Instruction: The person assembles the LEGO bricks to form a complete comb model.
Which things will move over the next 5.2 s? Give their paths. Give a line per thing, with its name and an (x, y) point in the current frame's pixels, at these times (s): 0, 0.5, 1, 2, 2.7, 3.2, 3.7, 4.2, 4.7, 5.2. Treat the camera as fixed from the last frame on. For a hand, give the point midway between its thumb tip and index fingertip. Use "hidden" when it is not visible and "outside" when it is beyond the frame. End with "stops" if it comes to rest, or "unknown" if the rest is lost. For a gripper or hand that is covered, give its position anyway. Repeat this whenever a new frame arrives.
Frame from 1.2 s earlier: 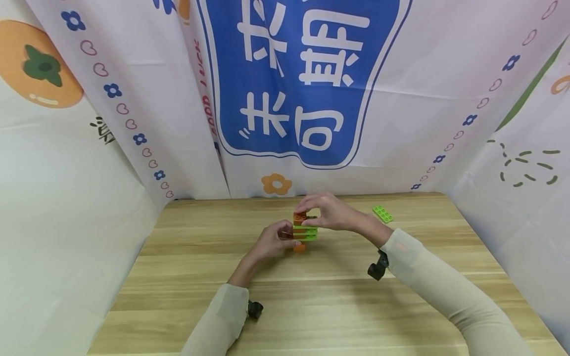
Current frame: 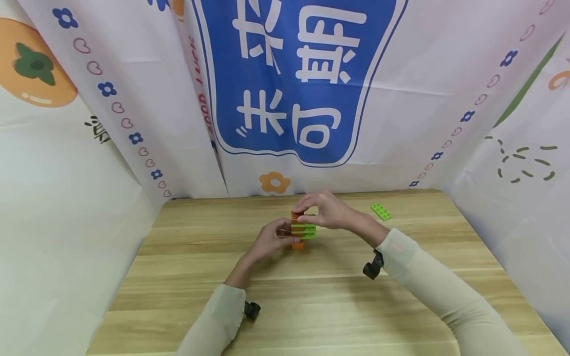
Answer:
right hand: (286, 217) (287, 217) (287, 216) (339, 200) (357, 207) (364, 210) (368, 211) (370, 212) stops

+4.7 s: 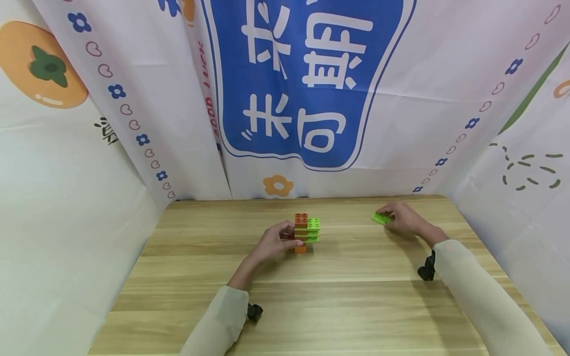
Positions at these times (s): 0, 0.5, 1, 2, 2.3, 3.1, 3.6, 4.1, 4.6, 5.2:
lime green LEGO plate: (383, 219) (382, 220) (378, 219) (357, 214) (351, 213) (336, 212) (325, 212) (315, 215) (309, 217) (308, 217)
right hand: (373, 219) (371, 220) (367, 219) (346, 215) (340, 215) (325, 215) (315, 216) (305, 218) (299, 219) (298, 219)

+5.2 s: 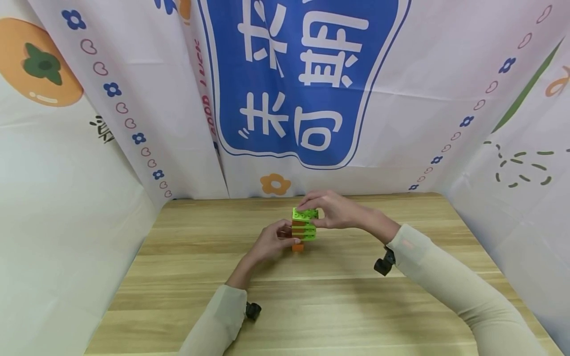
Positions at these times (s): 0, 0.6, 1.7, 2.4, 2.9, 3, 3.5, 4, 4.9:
orange square LEGO brick: (298, 222) (298, 222) (298, 222) (298, 222) (298, 222) (298, 221) (298, 213) (297, 206) (296, 203)
lime green LEGO plate: (305, 215) (304, 215) (305, 214) (305, 214) (304, 213) (304, 212) (304, 205) (304, 200) (302, 199)
left hand: (292, 235) (291, 235) (291, 235) (292, 234) (291, 234) (291, 234) (290, 228) (289, 218) (287, 219)
right hand: (295, 217) (293, 219) (291, 217) (290, 216) (293, 214) (295, 215) (299, 214) (298, 208) (298, 206)

